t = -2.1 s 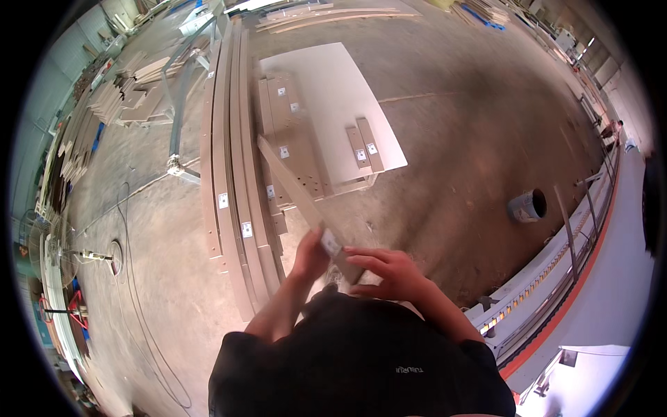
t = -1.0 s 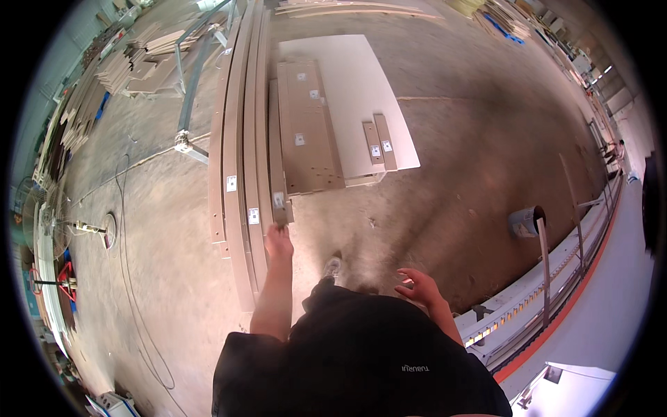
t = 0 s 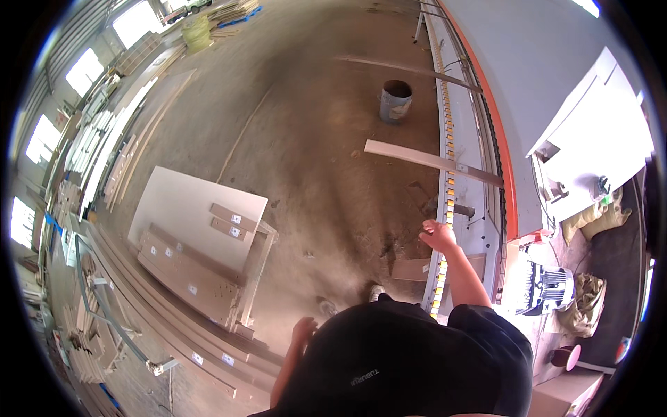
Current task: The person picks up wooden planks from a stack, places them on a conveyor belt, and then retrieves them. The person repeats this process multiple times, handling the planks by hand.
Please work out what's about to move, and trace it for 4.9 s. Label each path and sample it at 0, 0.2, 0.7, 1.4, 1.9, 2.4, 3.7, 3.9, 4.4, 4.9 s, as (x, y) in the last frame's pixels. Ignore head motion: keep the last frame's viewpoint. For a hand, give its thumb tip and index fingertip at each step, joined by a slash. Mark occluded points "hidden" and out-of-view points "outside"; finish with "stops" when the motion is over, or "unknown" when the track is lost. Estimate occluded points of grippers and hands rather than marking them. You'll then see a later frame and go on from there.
brown plank with central label: (432, 162) (432, 162) (429, 205) (323, 281) (257, 287) (214, 290) (183, 265) stops
long brown drilled plank: (409, 69) (409, 69) (409, 69) (409, 69) (409, 69) (409, 69) (285, 273) (277, 282) (221, 298) (193, 345)
left hand: (316, 324)/(314, 321) (312, 329)/(311, 328) (328, 329)/(325, 325) (338, 272)/(344, 271) (261, 277)/(265, 273) (291, 310)/(280, 308) (328, 279)/(336, 276) (268, 277)/(278, 272) (200, 297)/(204, 287) (255, 372)/(261, 361)
right hand: (422, 236)/(426, 225) (442, 218)/(447, 204) (467, 221)/(467, 211) (388, 282)/(382, 262) (371, 296)/(360, 274) (323, 319)/(308, 300) (360, 287)/(355, 266) (382, 275)/(370, 252) (312, 325)/(283, 298) (273, 365)/(246, 356)

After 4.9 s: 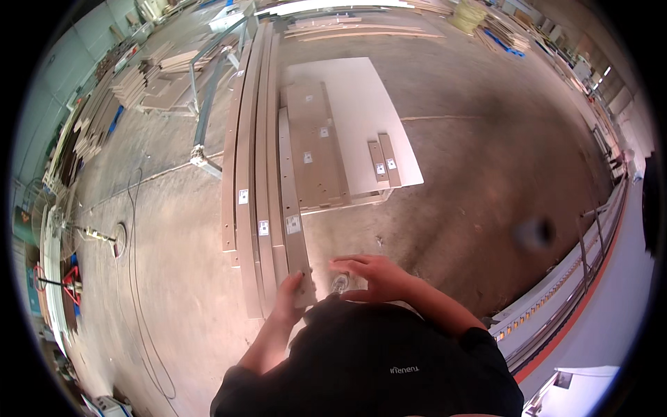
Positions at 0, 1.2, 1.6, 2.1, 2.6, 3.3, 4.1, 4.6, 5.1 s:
long brown drilled plank: (291, 198) (293, 148) stops
medium brown drilled plank: hidden (568, 286) (568, 286) (568, 286) (568, 286) (512, 319) (470, 317) (403, 260) (336, 193)
left hand: (297, 273)/(309, 270) (345, 285)/(344, 282) (339, 273)/(336, 272) (349, 284)/(345, 282) (349, 294)/(343, 291) (334, 300)/(331, 301) (408, 307)/(409, 304) (373, 244)/(377, 245) (352, 257)/(336, 244)
right hand: (347, 295)/(336, 265) (404, 310)/(407, 304) (421, 320)/(418, 322) (434, 335)/(431, 337) (462, 336)/(462, 335) (501, 346)/(513, 340) (456, 350)/(470, 341) (436, 327)/(447, 310) (377, 304)/(381, 281)

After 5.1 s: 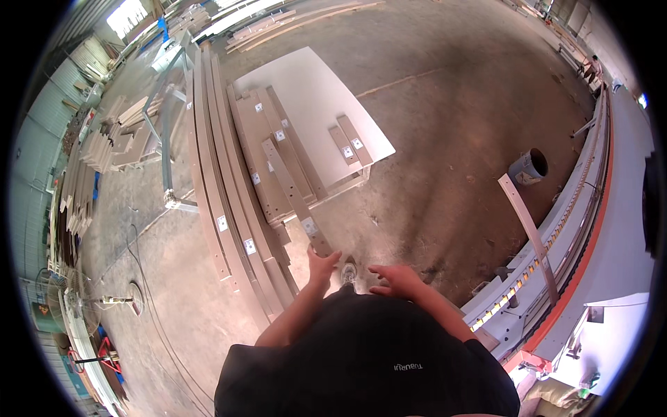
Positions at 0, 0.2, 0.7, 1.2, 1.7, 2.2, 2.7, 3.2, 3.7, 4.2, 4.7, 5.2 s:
medium brown drilled plank: (293, 196) (281, 183) (276, 155) stops
medium brown drilled plank: (532, 231) (532, 231) (532, 231) (484, 268) (447, 228) (387, 198) (352, 169) (334, 158) (330, 156) (331, 156) (300, 150) (295, 141)
left hand: (338, 250)/(320, 241) (318, 243)/(301, 232) (297, 200)/(287, 192) (367, 275)/(368, 271) (415, 260)/(416, 262) (359, 213)/(366, 212) (336, 186)/(347, 190) (321, 173)/(332, 176) (320, 167)/(332, 170) (351, 225)/(357, 232) (324, 212)/(329, 212) (337, 216)/(340, 215)
right hand: (373, 291)/(371, 267) (382, 290)/(383, 272) (425, 299)/(434, 286) (494, 335)/(507, 322) (437, 306)/(451, 288) (398, 284)/(412, 260) (363, 246)/(377, 221) (347, 232)/(360, 206) (345, 226)/(357, 199) (355, 233)/(363, 209) (411, 316)/(419, 305) (410, 317)/(417, 311)

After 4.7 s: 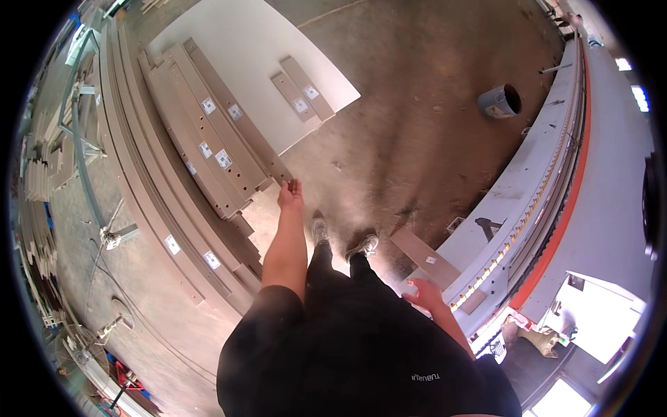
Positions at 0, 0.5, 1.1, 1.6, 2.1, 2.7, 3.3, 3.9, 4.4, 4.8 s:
medium brown drilled plank: (238, 117) (229, 104) stops
left hand: (282, 180)/(287, 179) (298, 184)/(301, 181) (307, 246)/(308, 246) (318, 233)/(316, 233) (349, 276)/(345, 271) (322, 284)/(318, 280) (326, 270)/(322, 268) (325, 253)/(322, 252) (300, 249)/(297, 248) (325, 249)/(325, 246)
right hand: (403, 295)/(409, 279) (402, 294)/(407, 284) (434, 301)/(428, 304) (433, 300)/(428, 302) (432, 295)/(423, 301) (431, 295)/(422, 295) (433, 292)/(426, 291) (439, 294)/(431, 297) (439, 292)/(432, 300) (462, 271)/(457, 281)

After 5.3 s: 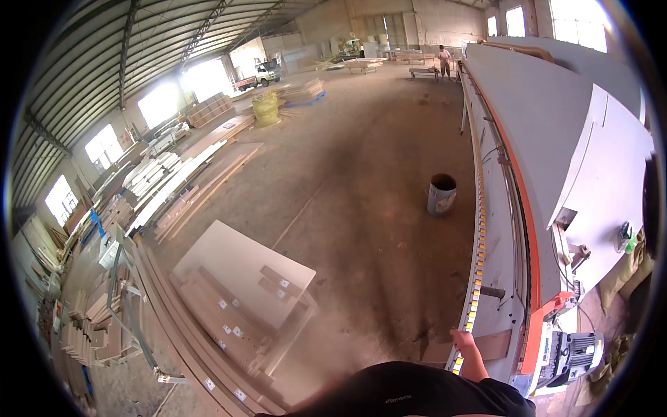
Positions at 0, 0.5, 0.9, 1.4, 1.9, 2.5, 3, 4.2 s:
short labelled wood piece: hidden (519, 178) (519, 178) (519, 178) (519, 178) (519, 178) (519, 178) (495, 284)
left hand: (349, 380)/(349, 378) (349, 372)/(349, 370) (349, 371)/(349, 369) (347, 377)/(346, 375) (343, 392)/(342, 390) (339, 390)/(337, 391) (329, 387)/(324, 388) (374, 344)/(373, 343)
right hand: (453, 331)/(456, 340) (453, 328)/(455, 339) (453, 328)/(454, 339) (453, 326)/(449, 336) (457, 326)/(453, 334) (457, 327)/(454, 333) (465, 324)/(460, 330) (464, 315)/(461, 316)

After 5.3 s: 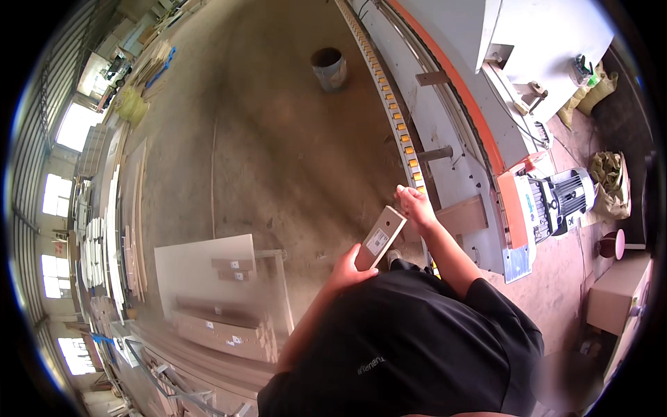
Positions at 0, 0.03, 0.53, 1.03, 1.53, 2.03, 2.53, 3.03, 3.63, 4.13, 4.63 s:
short labelled wood piece: (378, 240) (377, 239) (353, 246) (353, 250) (356, 247) (359, 217) (341, 221) (365, 236) (350, 251) (350, 279) (335, 288)
short labelled wood piece: (431, 78) (431, 78) (431, 78) (431, 78) (482, 177) (395, 194) (346, 221) (372, 232) (359, 252) (358, 276) (349, 280)
left hand: (378, 270)/(366, 246) (377, 270)/(365, 247) (359, 272)/(349, 262) (356, 277)/(346, 271) (360, 275)/(350, 268) (366, 244)/(355, 232) (367, 247)/(350, 232) (376, 263)/(359, 239) (355, 274)/(342, 266) (334, 312)/(323, 313) (331, 306)/(323, 309)
right hand: (400, 189)/(398, 200) (404, 188)/(402, 199) (439, 170)/(436, 173) (457, 148)/(451, 151) (468, 173)/(466, 177) (387, 230)/(385, 223) (365, 267)/(364, 237) (375, 238)/(363, 215) (407, 194)/(398, 192) (434, 177)/(429, 184) (447, 156)/(443, 154)

